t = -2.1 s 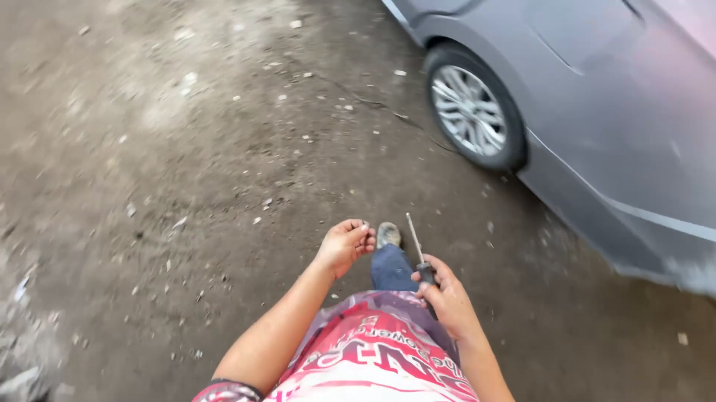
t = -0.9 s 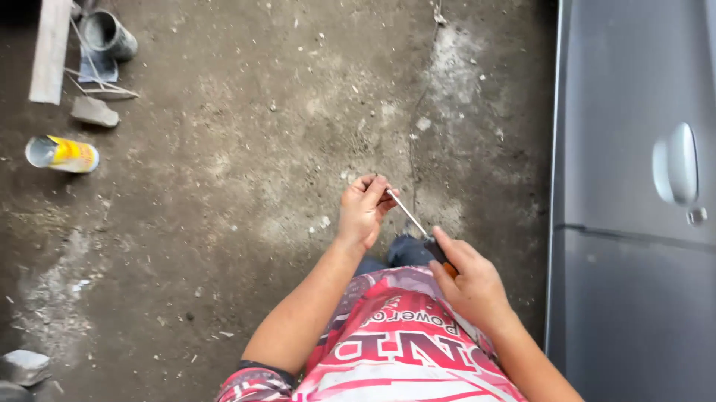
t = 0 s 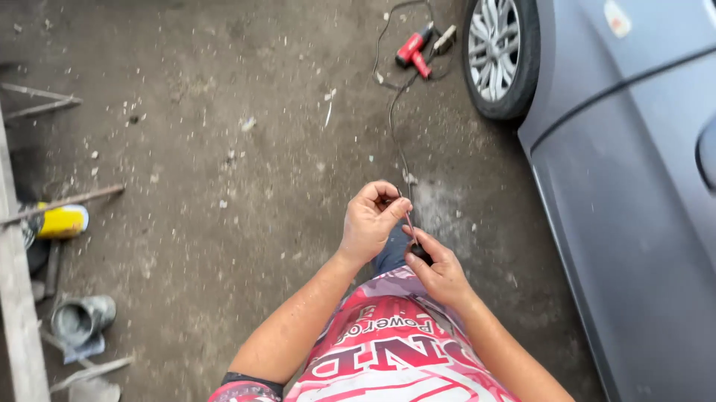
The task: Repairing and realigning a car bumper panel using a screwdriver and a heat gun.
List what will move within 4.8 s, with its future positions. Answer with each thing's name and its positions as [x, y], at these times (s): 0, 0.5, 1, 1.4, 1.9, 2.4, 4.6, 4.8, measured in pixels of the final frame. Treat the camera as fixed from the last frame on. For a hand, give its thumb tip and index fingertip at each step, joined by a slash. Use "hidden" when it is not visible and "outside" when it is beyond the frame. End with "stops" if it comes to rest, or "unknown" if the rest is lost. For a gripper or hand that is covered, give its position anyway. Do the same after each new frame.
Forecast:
screwdriver with gray and orange handle: [415, 242] [428, 53] [461, 16] [475, 30] [460, 45] [471, 26] [459, 43] [467, 43]
left hand: [404, 204]/[398, 199] [351, 112]/[335, 118] [331, 83]/[323, 91] [409, 1]/[408, 11] outside outside unknown
right hand: [408, 262]/[404, 233] [413, 61]/[425, 43] [449, 20]/[462, 13] [469, 31]/[478, 26] [456, 50]/[462, 42] [466, 33]/[476, 20] [452, 55]/[466, 43] [460, 54]/[471, 43]

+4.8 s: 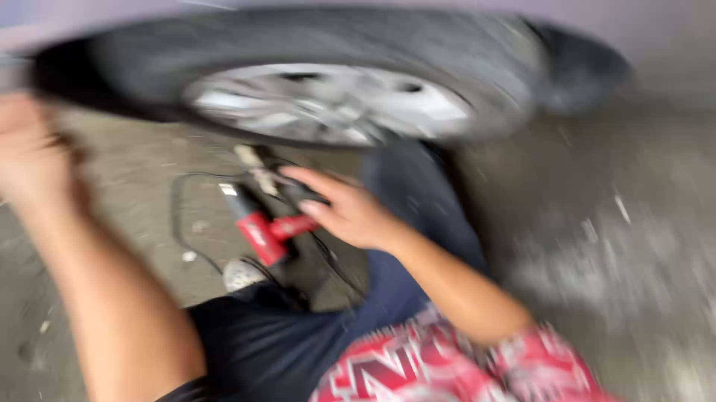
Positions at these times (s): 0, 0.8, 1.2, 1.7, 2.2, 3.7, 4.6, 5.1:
screwdriver with gray and orange handle: [285, 182] [246, 145] [248, 178] [245, 182] [239, 149] [198, 128] [241, 165] [219, 127]
left hand: [29, 82]/[43, 110] [59, 94]/[85, 112] [121, 121]/[149, 109] [128, 126]/[146, 114] [52, 78]/[83, 101] [52, 84]/[63, 127] [118, 121]/[139, 111] [101, 88]/[116, 69]
right hand: [310, 206]/[291, 172] [269, 168]/[251, 128] [275, 197]/[258, 167] [263, 202]/[245, 174] [264, 171]/[252, 136] [226, 153]/[206, 116] [276, 185]/[259, 157] [248, 152]/[224, 122]

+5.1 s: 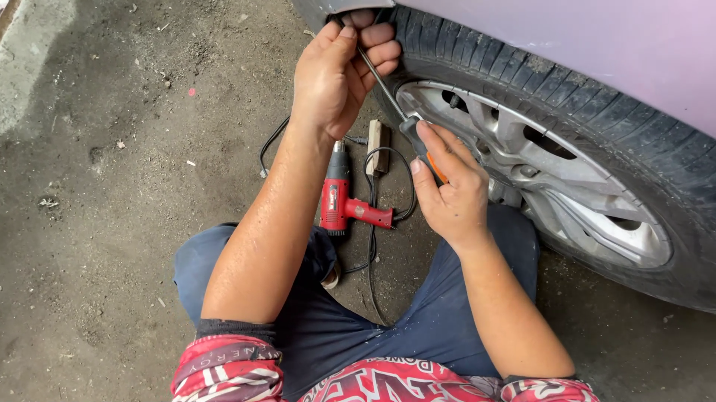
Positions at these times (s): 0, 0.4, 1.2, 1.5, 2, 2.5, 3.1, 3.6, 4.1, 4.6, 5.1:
screwdriver with gray and orange handle: [408, 122] [412, 115] [420, 105] [420, 108] [407, 113] [426, 157] [417, 132] [415, 113] [422, 107] [419, 108] [415, 111]
small dark screw: hidden hidden hidden hidden hidden [366, 46] [352, 27] hidden hidden hidden hidden
left hand: [345, 25]/[367, 18] [342, 19]/[369, 15] [324, 4]/[323, 23] [329, 3]/[319, 28] [336, 15]/[355, 25] [370, 51]/[379, 59] [359, 35]/[370, 42] [348, 20]/[362, 37] [309, 7]/[320, 26] outside/[327, 20] outside/[331, 26]
right hand: [417, 160]/[422, 125] [421, 153]/[423, 122] [434, 144]/[436, 113] [433, 143]/[433, 114] [414, 150]/[423, 117] [429, 186]/[449, 158] [425, 170]/[434, 134] [428, 153]/[435, 119] [436, 144]/[437, 116] [434, 144]/[437, 117] [453, 151]/[440, 129]

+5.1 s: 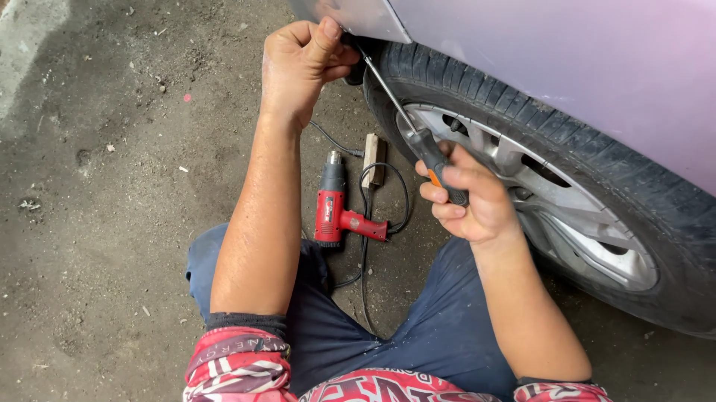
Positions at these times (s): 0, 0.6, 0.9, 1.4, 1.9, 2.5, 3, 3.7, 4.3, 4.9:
left hand: [334, 23]/[338, 49] [336, 26]/[322, 42] [332, 31]/[303, 8] [348, 54]/[321, 12] [359, 50]/[318, 13] [355, 42]/[318, 16] [352, 46]/[319, 16] [345, 55]/[320, 21] [345, 58]/[322, 23] [356, 56]/[321, 15]
right hand: [453, 173]/[439, 151] [432, 162]/[439, 146] [430, 170]/[437, 150] [436, 173]/[445, 151] [433, 174]/[442, 153] [436, 167]/[444, 146] [437, 165]/[444, 147] [451, 176]/[446, 151] [445, 159]/[420, 144] [445, 148]/[419, 147]

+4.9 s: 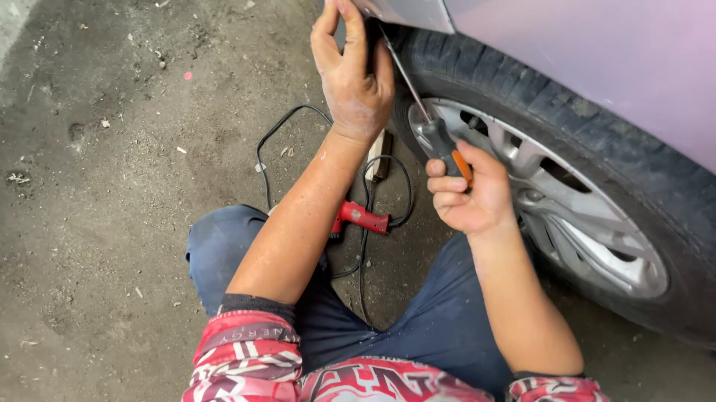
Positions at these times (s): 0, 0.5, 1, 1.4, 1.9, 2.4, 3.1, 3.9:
left hand: [376, 42]/outside [384, 46]/outside [401, 41]/[342, 0] [401, 39]/outside [397, 34]/outside [399, 40]/[341, 0] [397, 40]/outside [402, 70]/[333, 1]
right hand: [460, 143]/[433, 141] [456, 160]/[447, 148] [459, 171]/[474, 153] [428, 171]/[445, 149] [459, 169]/[446, 151] [472, 157]/[441, 153] [459, 161]/[442, 162] [465, 162]/[455, 148]

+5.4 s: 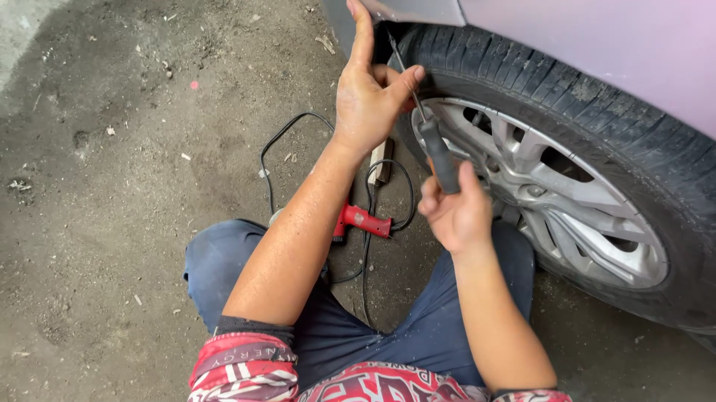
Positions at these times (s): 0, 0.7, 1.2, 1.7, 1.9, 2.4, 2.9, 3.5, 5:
right hand: [469, 163]/[434, 158] [446, 182]/[466, 163] [453, 177]/[470, 152] [451, 178]/[458, 157] [471, 169]/[442, 164] [447, 176]/[464, 150] [469, 160]/[442, 164] [437, 186]/[461, 166] [467, 164]/[428, 176]

